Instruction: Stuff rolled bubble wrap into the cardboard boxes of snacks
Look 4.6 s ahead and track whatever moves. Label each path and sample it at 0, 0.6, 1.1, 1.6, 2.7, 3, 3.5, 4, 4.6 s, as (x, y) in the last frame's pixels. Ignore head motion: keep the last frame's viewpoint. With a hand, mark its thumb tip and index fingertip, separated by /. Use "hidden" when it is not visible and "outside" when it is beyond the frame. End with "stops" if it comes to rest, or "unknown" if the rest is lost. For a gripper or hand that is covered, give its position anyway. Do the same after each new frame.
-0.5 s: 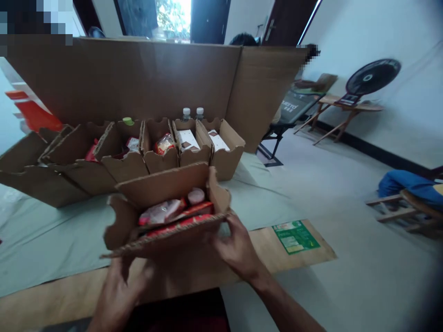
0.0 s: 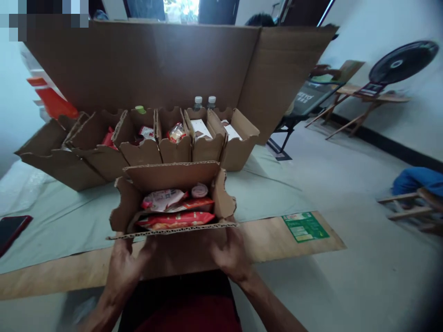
cardboard box with red snack packets: (174, 210) (188, 195) hidden hidden (263, 137) stops
cardboard box with white carton: (235, 138) (235, 138) (235, 138) (235, 138) (239, 140) (270, 186) (286, 208) (192, 171) (194, 164)
left hand: (155, 237)/(145, 219) (158, 219)/(146, 204) (207, 218)/(205, 193) (210, 223)/(211, 207) (204, 214)/(205, 203) (200, 209)/(202, 199) (237, 217)/(230, 185) (170, 198)/(156, 180) (168, 204)/(160, 188)
right hand: (209, 234)/(210, 215) (220, 222)/(226, 175) unknown

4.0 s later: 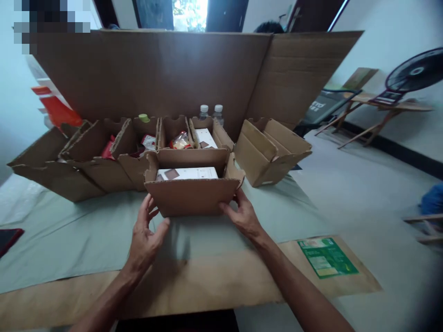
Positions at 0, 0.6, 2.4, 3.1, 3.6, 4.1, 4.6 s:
clear bubble wrap sheet: hidden hidden outside (1, 189) (18, 248) (91, 294) (92, 297)
left hand: (167, 217)/(152, 195) (165, 222)/(157, 203) (120, 220)/(118, 199) outside (106, 251)/(110, 247) outside/(122, 291) (115, 293)/(109, 261)
right hand: (221, 203)/(224, 189) (211, 197)/(211, 168) unknown

